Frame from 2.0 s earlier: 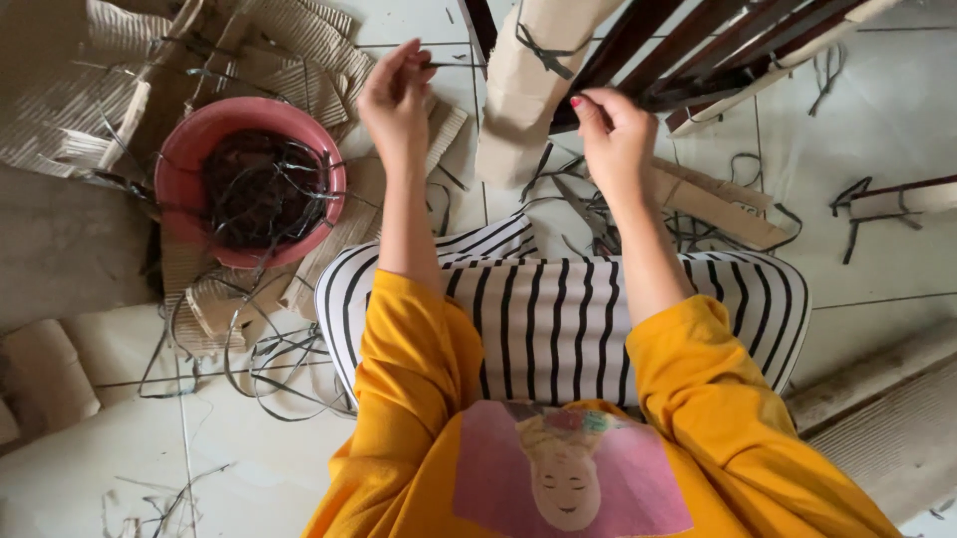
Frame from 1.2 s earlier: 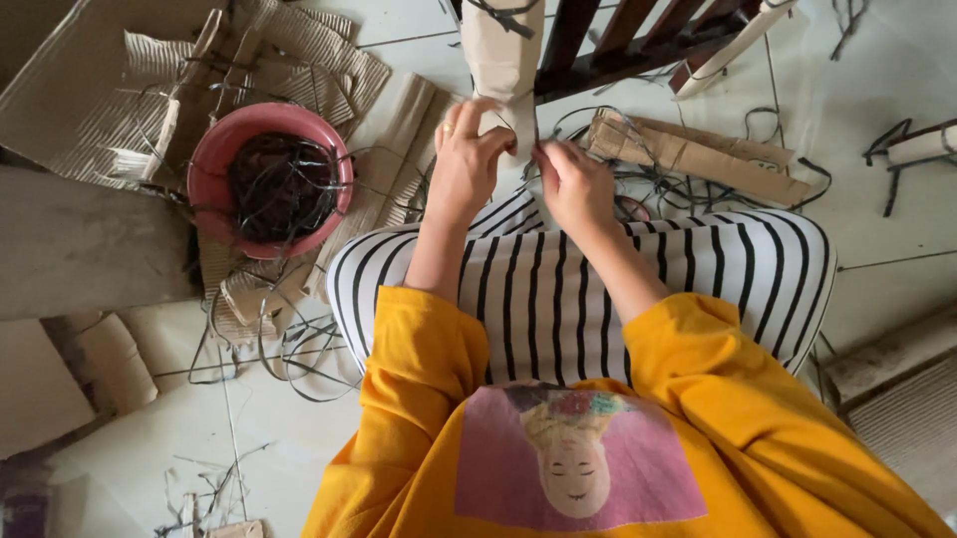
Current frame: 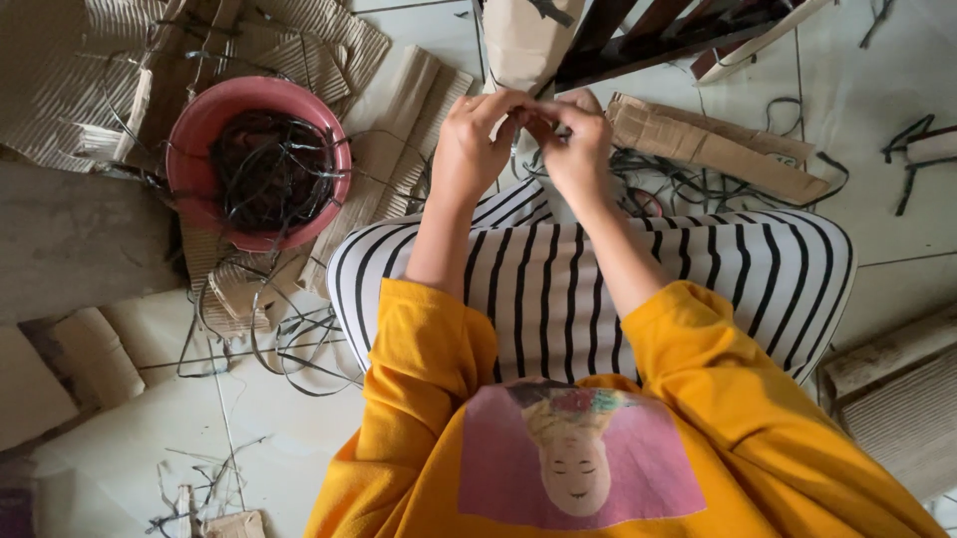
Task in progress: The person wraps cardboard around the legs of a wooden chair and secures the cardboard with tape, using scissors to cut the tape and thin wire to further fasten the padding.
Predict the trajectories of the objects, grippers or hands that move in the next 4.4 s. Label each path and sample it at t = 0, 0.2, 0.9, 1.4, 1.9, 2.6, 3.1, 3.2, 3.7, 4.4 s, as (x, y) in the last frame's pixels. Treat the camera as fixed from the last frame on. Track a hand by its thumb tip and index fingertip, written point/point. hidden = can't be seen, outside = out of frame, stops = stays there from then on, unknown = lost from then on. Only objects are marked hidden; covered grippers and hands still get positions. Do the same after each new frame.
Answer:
black plastic string (first tie): (529, 108) (525, 94) (520, 99) (502, 93) (509, 100) (531, 100) (537, 99) (539, 99) (530, 93) (529, 96)
left hand: (517, 115)/(528, 104) (513, 115)/(525, 104) (506, 113)/(512, 91) (488, 76)/(479, 81) (462, 86)/(465, 106) (462, 137)/(511, 115) (536, 115)/(533, 115) (540, 112)/(534, 112) (528, 97)/(522, 100) (527, 102)/(521, 104)
right hand: (526, 118)/(528, 111) (525, 103)/(522, 99) (536, 99)/(533, 127) (536, 126)/(530, 143) (555, 122)/(555, 137) (541, 102)/(553, 118) (549, 104)/(558, 122) (550, 104)/(555, 124) (562, 110)/(545, 135) (532, 117)/(531, 120)

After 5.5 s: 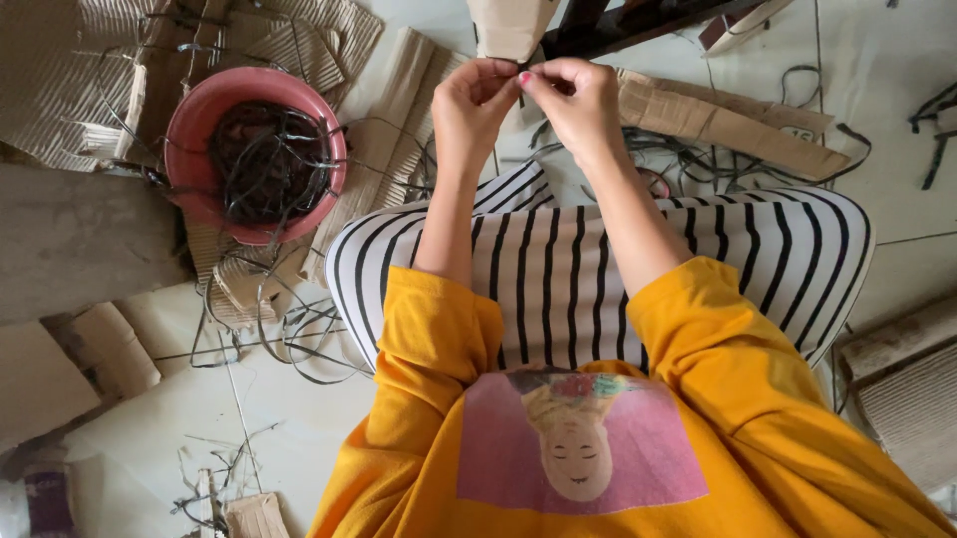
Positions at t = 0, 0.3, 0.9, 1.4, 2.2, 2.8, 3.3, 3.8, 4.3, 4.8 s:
black plastic string (first tie): (522, 67) (528, 64) (526, 69) (535, 71) (536, 92) (553, 81) (538, 72) (535, 77) (537, 85) (536, 89)
black-handled scissors: hidden hidden hidden hidden (630, 160) (622, 166) (672, 172) (651, 185) (648, 189) (588, 145)
left hand: (527, 81)/(519, 74) (523, 83)/(526, 70) (516, 84)/(519, 84) (505, 77)/(503, 78) (538, 126)/(540, 116) (562, 126)/(566, 120) (521, 126)/(537, 123) (500, 131)/(521, 141) (498, 137)/(520, 145) (510, 139)/(526, 152)
right hand: (523, 79)/(524, 74) (536, 76)/(528, 70) (532, 74)/(525, 75) (557, 74)/(553, 73) (636, 153)/(641, 155) (647, 197)/(640, 199) (680, 187)/(699, 154) (651, 202)/(647, 200) (652, 202)/(641, 204) (601, 170)/(616, 188)

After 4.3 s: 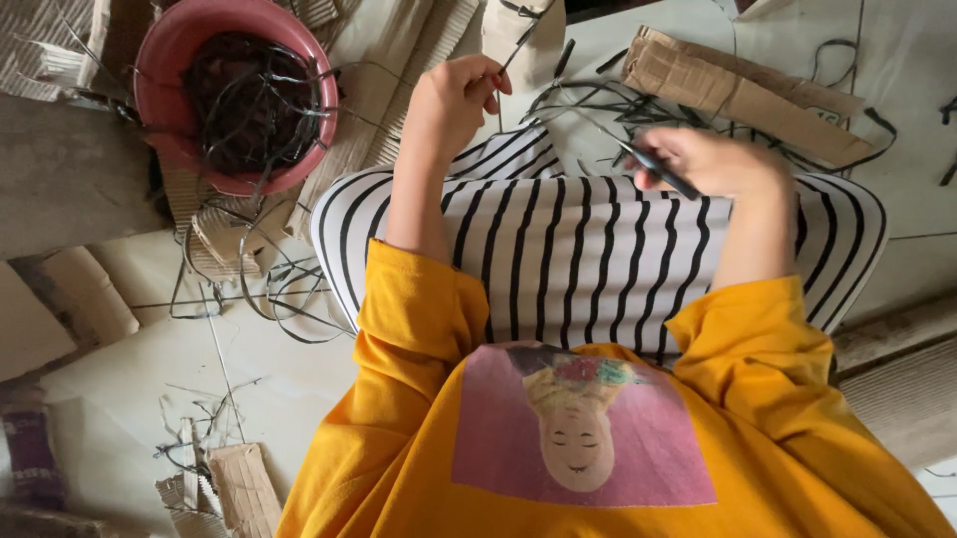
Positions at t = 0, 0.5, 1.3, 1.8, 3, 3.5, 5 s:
black plastic string (first tie): (529, 24) (526, 28) (552, 33) (573, 36) stops
black-handled scissors: (643, 157) (579, 101) (652, 114) (690, 111) stops
black plastic string (second tie): hidden hidden (505, 84) (561, 75) (565, 100) (575, 91) (565, 106)
left hand: (482, 84)/(505, 95) (494, 87)/(512, 103) (514, 48)/(513, 49) (527, 53)/(527, 49) (498, 110)/(502, 93) (464, 96)/(443, 61) (494, 131)/(497, 124)
right hand: (646, 171)/(633, 172) (593, 131)/(608, 153) (659, 140)/(674, 133) (600, 109)/(589, 105) (588, 52)/(585, 75) (574, 99)/(592, 78) (566, 101)/(562, 105)

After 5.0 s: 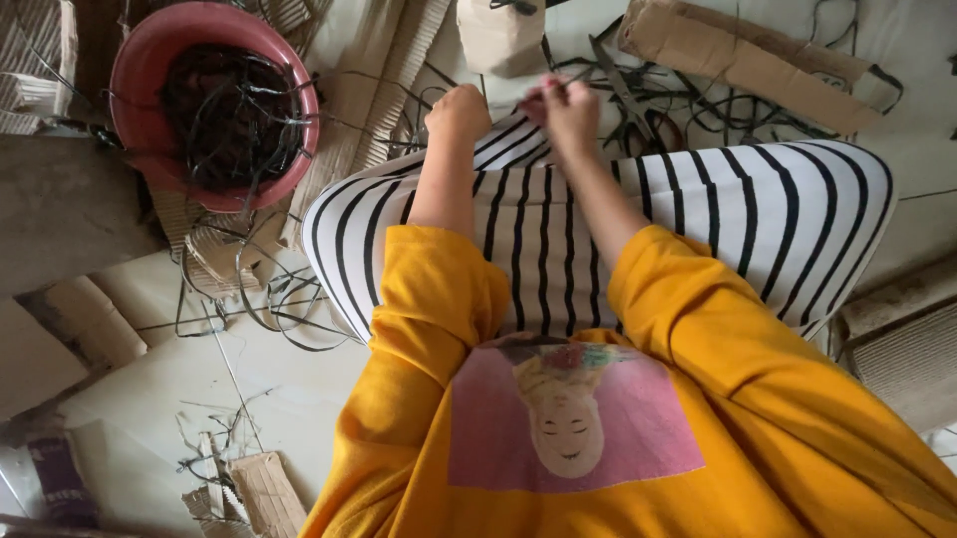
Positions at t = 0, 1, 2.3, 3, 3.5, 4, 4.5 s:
black plastic string (second tie): (541, 87) (585, 100) (617, 22) (576, 35) (562, 67) (508, 101) (492, 120)
left hand: (472, 119)/(475, 111) (582, 101)/(587, 99) (583, 120)/(592, 114) (465, 113)/(468, 102) (418, 102)/(404, 57) (422, 102)/(412, 64) (428, 98)/(416, 67)
right hand: (542, 81)/(538, 86) (591, 123)/(584, 130) (654, 41)/(651, 32) (582, 49)/(580, 57) (573, 69)/(579, 74) (561, 97)/(563, 105) (496, 106)/(485, 117)

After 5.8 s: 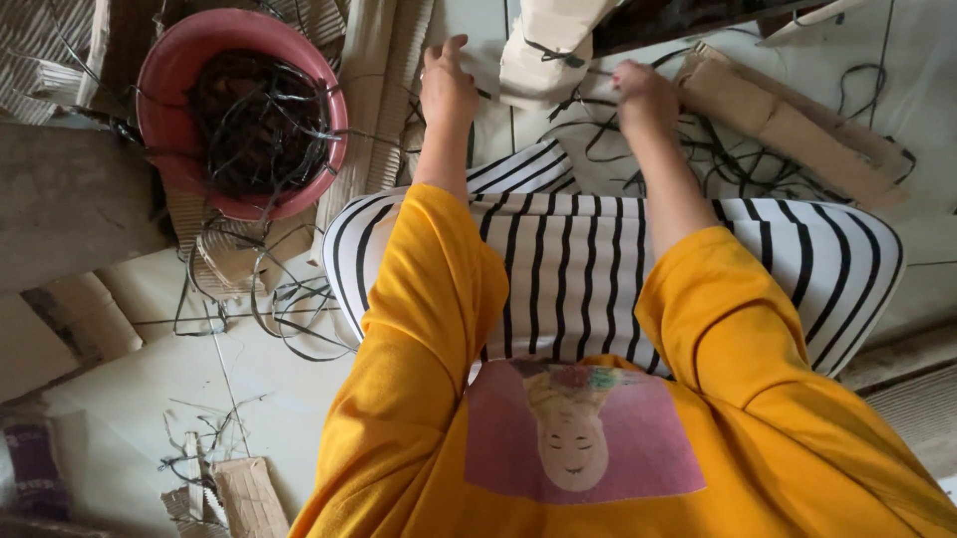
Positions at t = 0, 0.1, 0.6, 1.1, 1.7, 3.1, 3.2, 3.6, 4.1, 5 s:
black plastic string (second tie): (601, 72) (613, 68) (630, 61) (600, 51) (591, 64) (556, 121) (552, 128) (563, 119) (559, 124) (557, 124)
left hand: (456, 83)/(462, 40) (459, 80)/(462, 40) (454, 89)/(451, 44) (458, 86)/(452, 46) (482, 67)/(497, 44) (546, 102)/(565, 101) (544, 110)/(568, 107) (547, 102)/(565, 101) (549, 114)/(555, 109) (551, 128)/(551, 120)
right hand: (625, 76)/(625, 93) (645, 78)/(642, 92) (660, 70)/(653, 72) (621, 57)/(607, 52) (603, 64)/(591, 60) (555, 160)/(553, 158) (550, 155)/(549, 154) (576, 111)/(577, 100) (559, 98)/(553, 98) (558, 106)/(571, 94)

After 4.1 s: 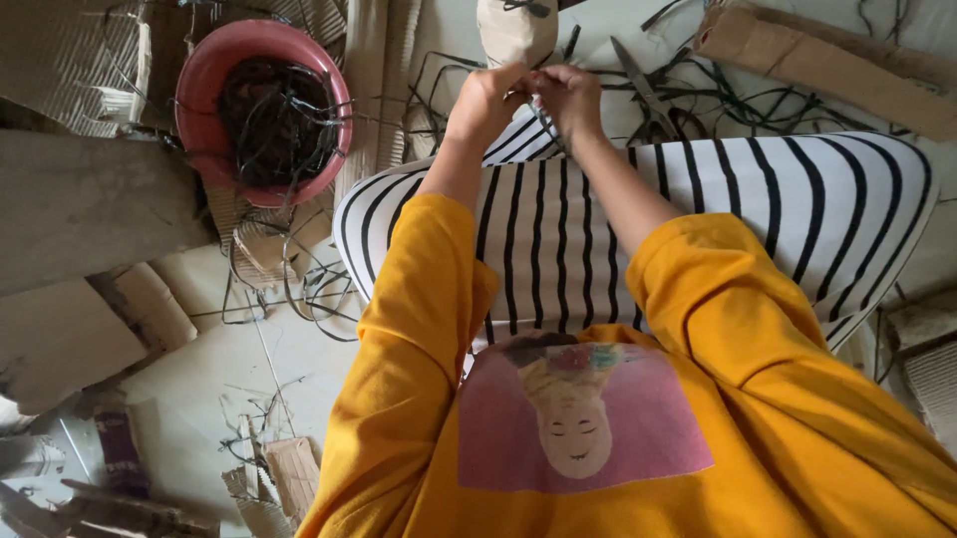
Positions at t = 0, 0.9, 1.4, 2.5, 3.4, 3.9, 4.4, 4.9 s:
black plastic string (second tie): (538, 102) (535, 101) (535, 100) (507, 67) (510, 70) (503, 70) (511, 71) (516, 79)
left hand: (526, 93)/(530, 86) (528, 105)/(524, 97) (529, 107)/(524, 95) (474, 57)/(461, 50) (510, 87)/(505, 83) (500, 83)/(482, 71) (504, 79)/(497, 95) (516, 78)/(509, 96)
right hand: (538, 77)/(530, 77) (536, 85)/(547, 70) (549, 81)/(548, 83) (572, 82)/(567, 89) (531, 77)/(545, 87) (517, 73)/(538, 82) (521, 70)/(527, 72) (513, 100)/(516, 96)

